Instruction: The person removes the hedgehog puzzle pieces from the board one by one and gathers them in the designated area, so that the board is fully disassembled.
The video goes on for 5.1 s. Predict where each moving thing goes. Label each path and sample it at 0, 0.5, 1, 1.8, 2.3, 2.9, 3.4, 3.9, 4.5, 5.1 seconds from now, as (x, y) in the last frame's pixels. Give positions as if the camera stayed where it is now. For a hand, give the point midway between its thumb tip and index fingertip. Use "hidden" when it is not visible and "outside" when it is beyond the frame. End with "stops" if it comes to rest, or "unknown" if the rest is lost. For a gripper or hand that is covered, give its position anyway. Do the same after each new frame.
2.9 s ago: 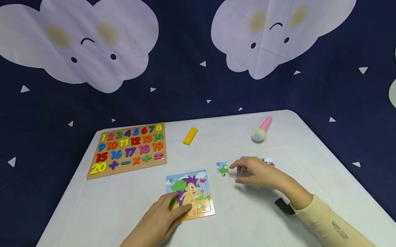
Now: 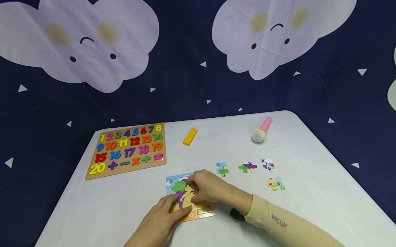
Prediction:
jigsaw piece with hedgehog face and torso: (189, 196) (189, 195) (198, 189) (233, 179) (250, 179) (253, 184) stops
right hand: (189, 194) (190, 193) (200, 187) (235, 177) (251, 178) (254, 184) (255, 185) (255, 185) (251, 181) (214, 177)

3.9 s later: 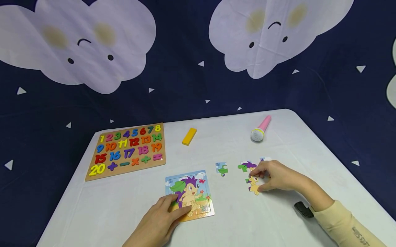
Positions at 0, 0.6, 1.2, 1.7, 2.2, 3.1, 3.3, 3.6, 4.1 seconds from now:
right hand: (255, 185) (250, 180) (213, 177) (183, 192) (176, 196) stops

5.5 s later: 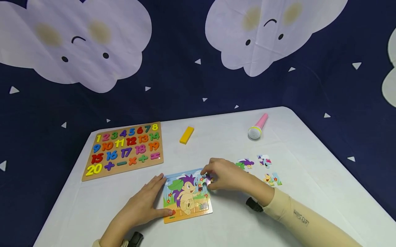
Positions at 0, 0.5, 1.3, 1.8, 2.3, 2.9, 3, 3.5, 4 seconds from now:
jigsaw piece with purple spikes and red flower: (204, 184) (219, 181) (223, 185) (223, 185) (222, 185) (222, 185) (221, 185) (221, 185) hidden
right hand: (206, 183) (221, 183) (224, 186) (224, 186) (224, 187) (223, 187) (222, 187) (211, 193) (203, 201)

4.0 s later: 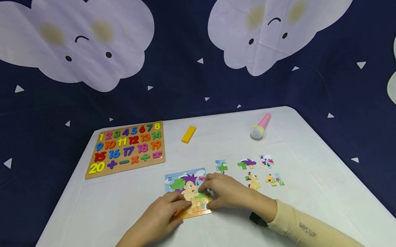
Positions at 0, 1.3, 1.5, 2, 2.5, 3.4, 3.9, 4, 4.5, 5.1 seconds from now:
green and orange corner jigsaw piece: (202, 204) (201, 204) (201, 204) (201, 203) (201, 202) (202, 202) (206, 201) (210, 200) (233, 194) (269, 195)
right hand: (204, 201) (202, 202) (201, 202) (202, 204) (203, 203) (202, 200) (208, 197) (211, 197) (234, 192) (268, 194)

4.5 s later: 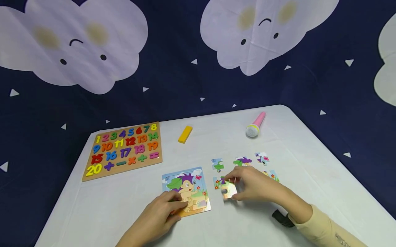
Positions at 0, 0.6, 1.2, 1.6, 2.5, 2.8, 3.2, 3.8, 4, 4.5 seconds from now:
green and orange corner jigsaw piece: (228, 191) (264, 191) (278, 196) stops
left hand: (186, 211) (187, 211) (187, 211) (187, 212) (187, 212) (187, 212) (181, 209) (174, 211) stops
right hand: (229, 189) (263, 190) (278, 196) (279, 197) (278, 196) (274, 191) (257, 183) (223, 186) (215, 190) (196, 199)

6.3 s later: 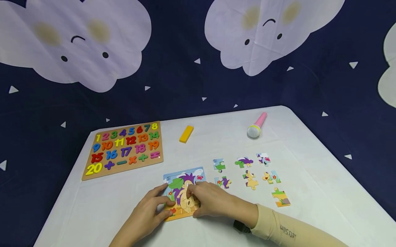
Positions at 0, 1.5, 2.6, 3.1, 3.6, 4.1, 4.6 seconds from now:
jigsaw piece with hedgehog legs: (188, 205) (201, 199) (255, 197) (257, 198) stops
right hand: (191, 209) (206, 199) (259, 200) (260, 201) (261, 203) (262, 204) (246, 193)

